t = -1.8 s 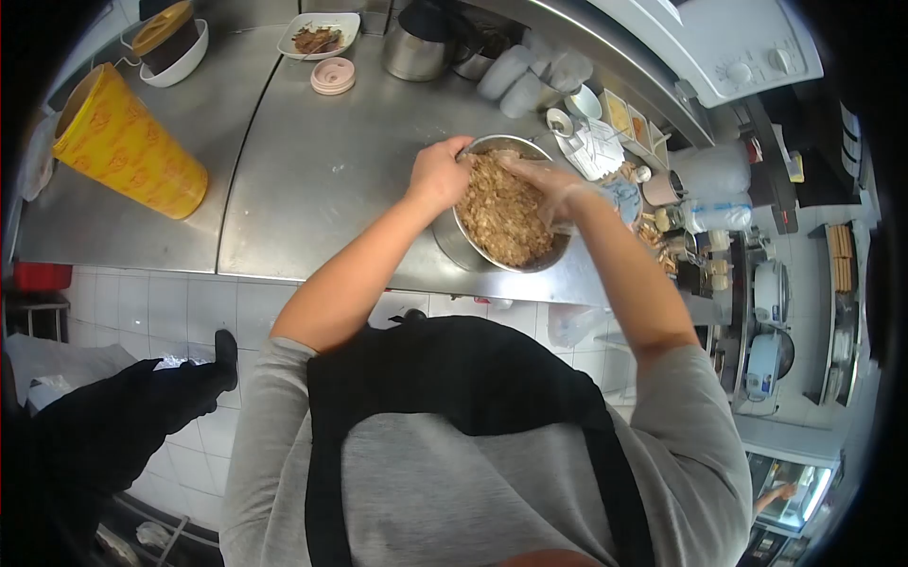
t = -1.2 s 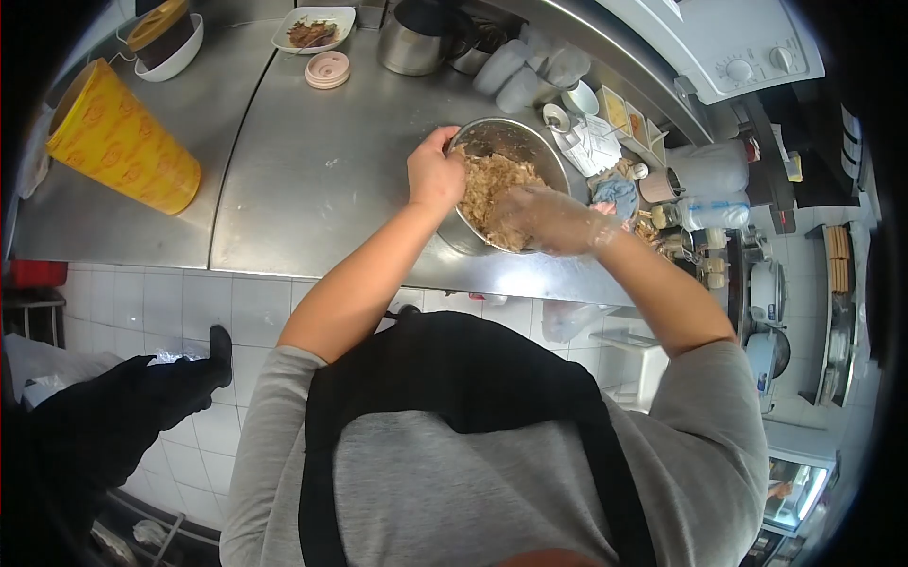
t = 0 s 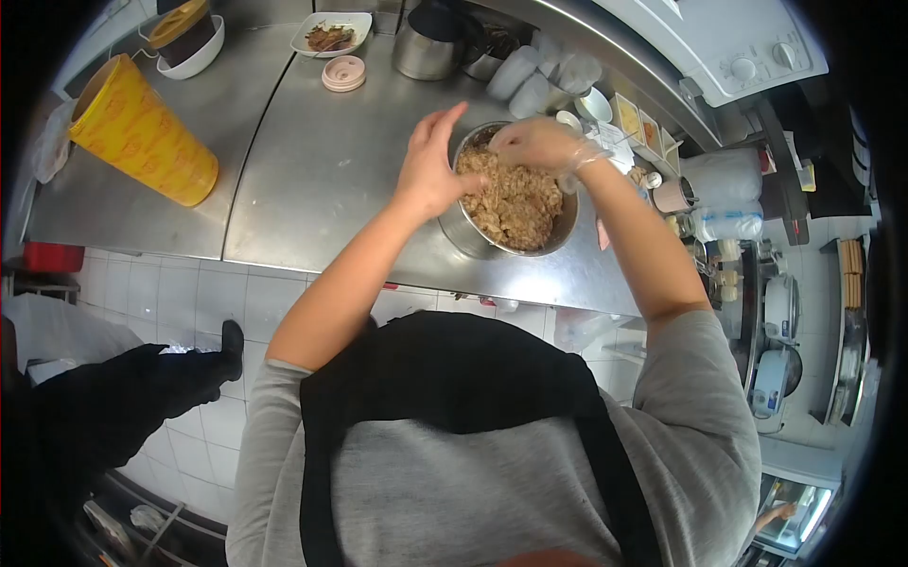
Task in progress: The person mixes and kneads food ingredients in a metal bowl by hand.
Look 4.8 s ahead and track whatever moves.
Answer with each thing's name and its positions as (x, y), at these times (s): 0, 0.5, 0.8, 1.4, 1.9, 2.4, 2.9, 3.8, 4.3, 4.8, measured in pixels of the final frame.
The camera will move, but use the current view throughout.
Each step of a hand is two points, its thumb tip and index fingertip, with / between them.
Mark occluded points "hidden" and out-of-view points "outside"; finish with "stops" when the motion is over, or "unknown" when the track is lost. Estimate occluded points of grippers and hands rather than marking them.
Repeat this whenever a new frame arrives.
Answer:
brown minced meat mixture: (512, 198) (523, 213) (508, 189) (519, 201) (516, 195) (512, 185) (514, 190) (511, 192) (518, 206) (527, 223)
left hand: (468, 172)/(460, 110) (462, 173)/(462, 147) (463, 182)/(459, 150) (465, 162)/(462, 138) (458, 154)/(458, 133) (464, 167)/(462, 144) (465, 167)/(463, 143) (467, 173)/(469, 148) (470, 168)/(474, 148) (474, 169)/(476, 149)
right hand: (502, 161)/(503, 151) (529, 215)/(508, 204) (525, 219)/(497, 205) (561, 196)/(535, 170) (491, 179)/(480, 175) (515, 230)/(509, 224) (568, 186)/(534, 161) (519, 221)/(505, 206) (548, 202)/(518, 188) (505, 220)/(493, 217)

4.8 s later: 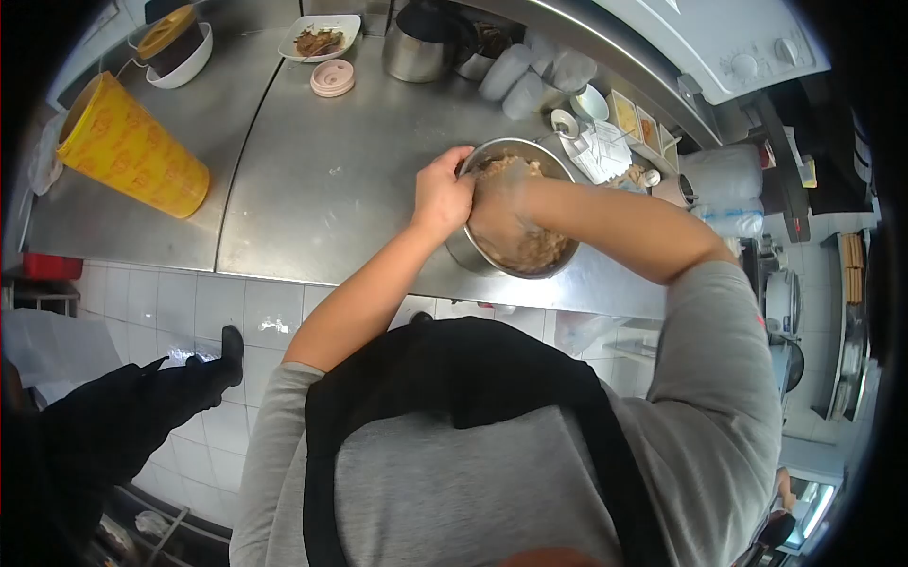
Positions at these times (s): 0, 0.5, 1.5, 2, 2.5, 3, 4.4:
brown minced meat mixture: (522, 227) (512, 195) (507, 212) (513, 198) (517, 207) (520, 211) (528, 229)
left hand: (465, 175)/(467, 153) (463, 191)/(463, 162) (465, 185)/(462, 157) (468, 189)/(464, 161) (470, 195)/(467, 163) (467, 193)/(463, 159) (475, 201)/(471, 168)
right hand: (499, 225)/(487, 222) (516, 226)/(515, 226) (536, 229)/(513, 219) (526, 235)/(525, 225) (548, 169)/(543, 157) (507, 182)/(512, 163) (501, 204)/(488, 197)

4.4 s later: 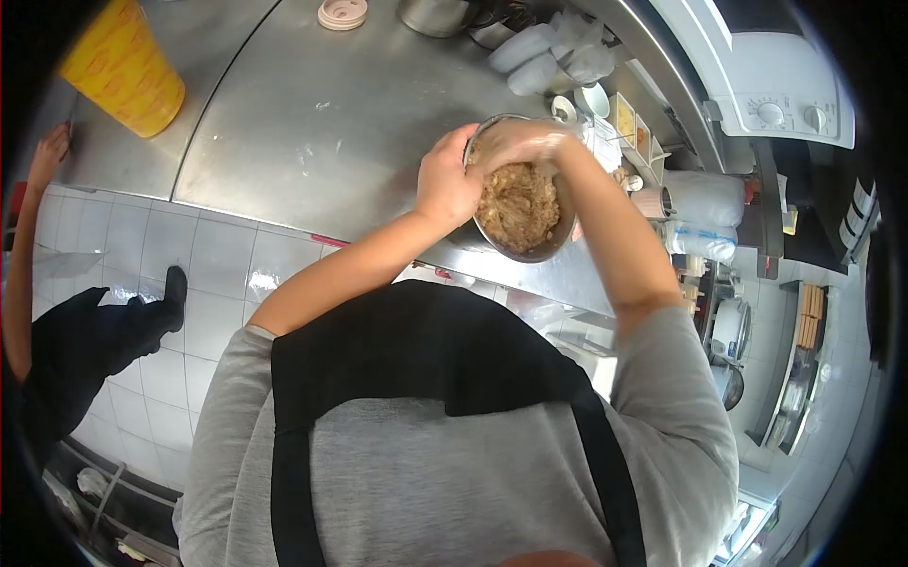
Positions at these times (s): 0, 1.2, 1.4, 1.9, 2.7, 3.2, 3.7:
round stainless steel mixing bowl: (516, 190) (539, 203) (537, 206) (535, 202) (536, 193) (530, 190) (506, 166)
brown minced meat mixture: (518, 204) (514, 182) (507, 176) (510, 207) (520, 193) (529, 196) (494, 171)
left hand: (475, 164)/(477, 129) (475, 231)/(489, 220) (476, 235)/(487, 225) (482, 234)/(489, 224) (484, 236)/(492, 230) (482, 238)/(486, 235) (469, 229)/(470, 228)
right hand: (496, 174)/(482, 164) (501, 234)/(502, 221) (492, 224)/(491, 210) (481, 197)/(475, 171) (527, 201)/(507, 182) (555, 204)/(512, 179) (517, 167)/(488, 144)

